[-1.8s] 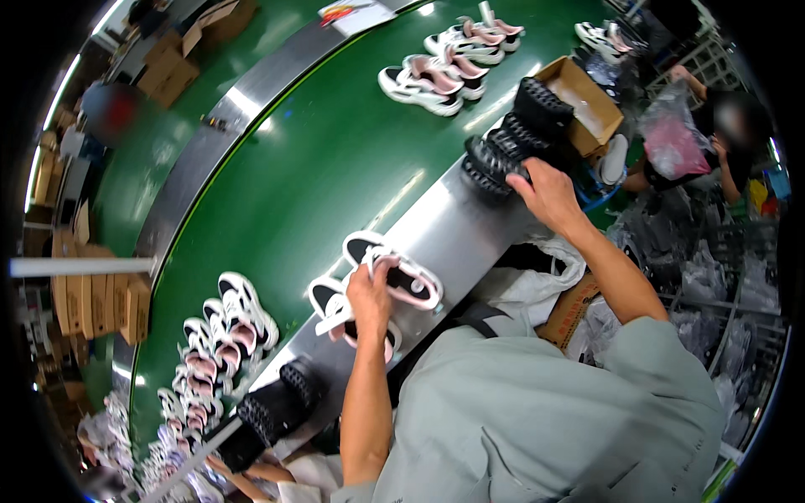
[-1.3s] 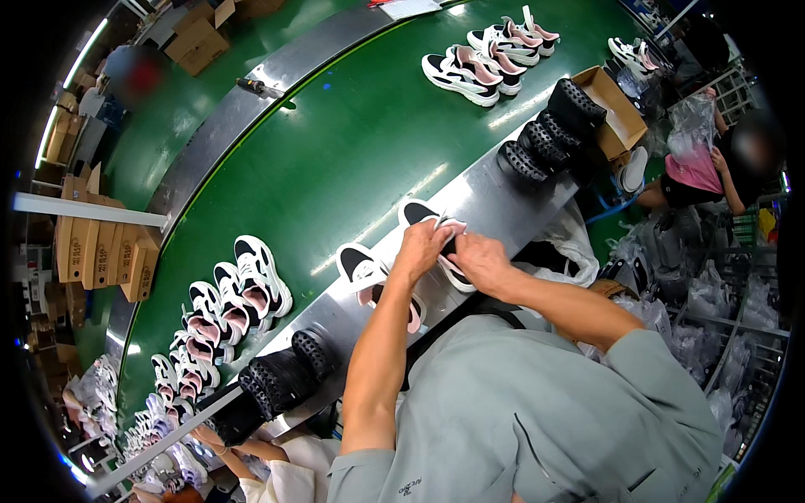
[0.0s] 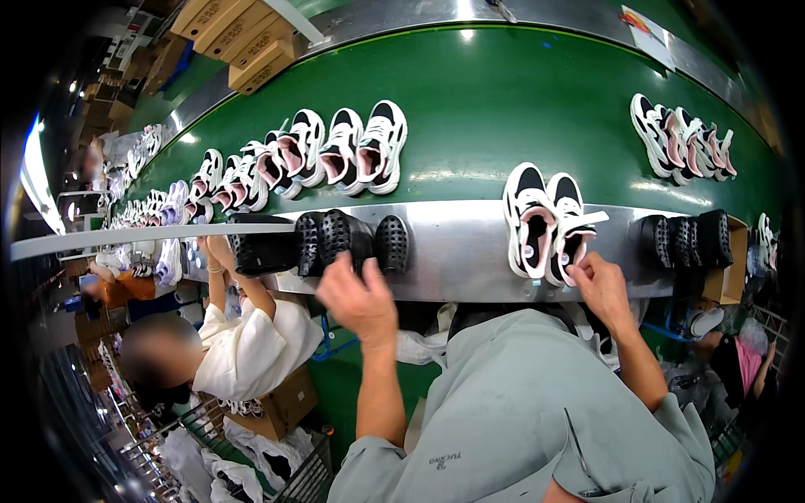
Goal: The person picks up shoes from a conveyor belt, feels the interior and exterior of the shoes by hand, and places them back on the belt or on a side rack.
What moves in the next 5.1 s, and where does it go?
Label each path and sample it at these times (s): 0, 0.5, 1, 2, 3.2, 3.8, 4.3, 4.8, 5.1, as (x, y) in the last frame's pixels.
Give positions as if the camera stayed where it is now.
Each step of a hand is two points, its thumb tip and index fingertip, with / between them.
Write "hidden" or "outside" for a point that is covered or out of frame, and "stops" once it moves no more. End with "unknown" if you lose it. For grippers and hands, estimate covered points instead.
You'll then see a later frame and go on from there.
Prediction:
white and black sneaker with pink lining (left foot): (530, 220) (530, 220) (530, 220) (525, 226) (510, 237) (515, 234) (504, 257) (512, 273) (512, 275)
black perforated plastic shoe insert: hidden (474, 227) (535, 270) hidden hidden hidden hidden hidden hidden
left hand: (376, 263)/(351, 256) (477, 283)/(447, 252) (531, 235)/(523, 226) (531, 233)/(533, 231) (495, 255)/(498, 231) (515, 287)/(520, 279) (490, 285)/(479, 252) (477, 272)/(490, 240) (474, 274)/(486, 243)
right hand: (569, 269)/(579, 271) (490, 249)/(482, 248) (539, 298)/(563, 282) (526, 258)/(536, 249) (518, 233)/(513, 226) (524, 222)/(523, 233) (525, 253)/(524, 255) (505, 268)/(514, 261) (499, 266)/(507, 263)

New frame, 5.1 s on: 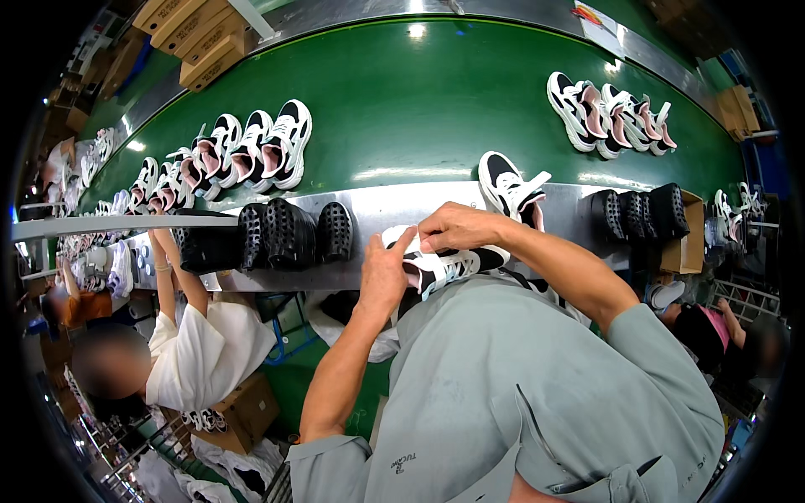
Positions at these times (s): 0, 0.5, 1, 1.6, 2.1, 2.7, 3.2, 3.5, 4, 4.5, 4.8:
white and black sneaker with pink lining (right foot): (512, 195) (512, 195) (512, 195) (522, 203) (525, 200) (505, 204) (502, 208) (495, 208) (491, 206) (485, 212) (475, 217)
white and black sneaker with pink lining (left foot): (440, 260) (425, 254) (421, 246) (414, 232) (414, 232) (414, 232) (414, 232) (414, 232) (414, 232) (428, 224) (429, 220)
left hand: (401, 263)/(411, 229) (392, 255)/(405, 222) (390, 264)/(391, 241) (481, 220)/(472, 215) (500, 231)/(509, 215) (483, 241)/(472, 236) (474, 228)/(465, 232) (468, 223)/(466, 230) (476, 237)/(473, 224) (414, 277)/(420, 263) (410, 278)/(427, 262)
right hand: (423, 251)/(433, 247) (424, 247)/(433, 247) (448, 235)/(460, 232) (504, 223)/(510, 202) (497, 235)/(509, 231) (482, 239)/(486, 240) (498, 196)/(498, 202) (492, 224)/(493, 228) (492, 235)/(499, 236) (489, 245)/(495, 246) (474, 253)/(483, 251)

